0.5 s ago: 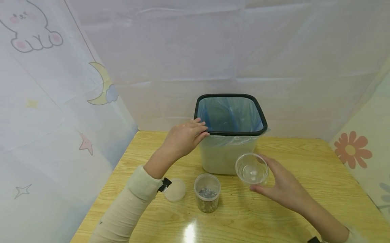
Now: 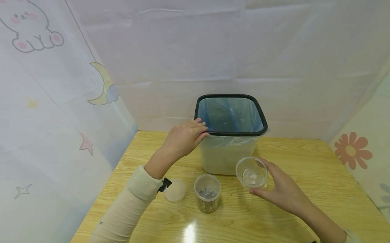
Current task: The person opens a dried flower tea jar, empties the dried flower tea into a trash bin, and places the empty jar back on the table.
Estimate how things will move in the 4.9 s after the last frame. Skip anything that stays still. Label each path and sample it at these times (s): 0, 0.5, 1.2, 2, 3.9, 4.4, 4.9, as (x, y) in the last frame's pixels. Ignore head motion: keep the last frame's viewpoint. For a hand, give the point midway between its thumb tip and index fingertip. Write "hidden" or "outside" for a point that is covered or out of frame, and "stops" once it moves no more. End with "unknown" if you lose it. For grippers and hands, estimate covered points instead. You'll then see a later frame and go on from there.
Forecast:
small clear shallow bowl: (252, 174) (252, 177) (250, 184) (249, 187) (246, 195) stops
right hand: (257, 175) (258, 177) (255, 184) (255, 187) (252, 196) (253, 197) (254, 198)

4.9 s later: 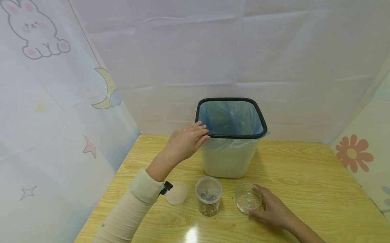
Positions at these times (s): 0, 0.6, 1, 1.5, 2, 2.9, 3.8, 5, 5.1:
right hand: (255, 200) (257, 200) (259, 199) (257, 194) (245, 191) (226, 195) (217, 196) (212, 197) (212, 196)

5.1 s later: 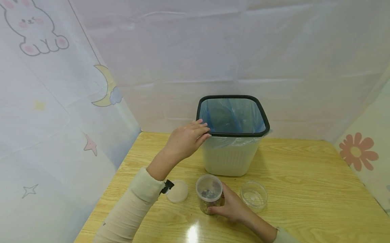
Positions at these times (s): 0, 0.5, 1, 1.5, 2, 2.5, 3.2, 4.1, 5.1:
clear plastic jar of dried flower tea: (210, 194) (210, 192) (215, 187) (221, 181) (227, 177) (230, 173) (231, 171) (231, 173) (231, 177)
right hand: (213, 195) (215, 193) (219, 187) (225, 180) (230, 177) (234, 173) (235, 172) (233, 174) (231, 179)

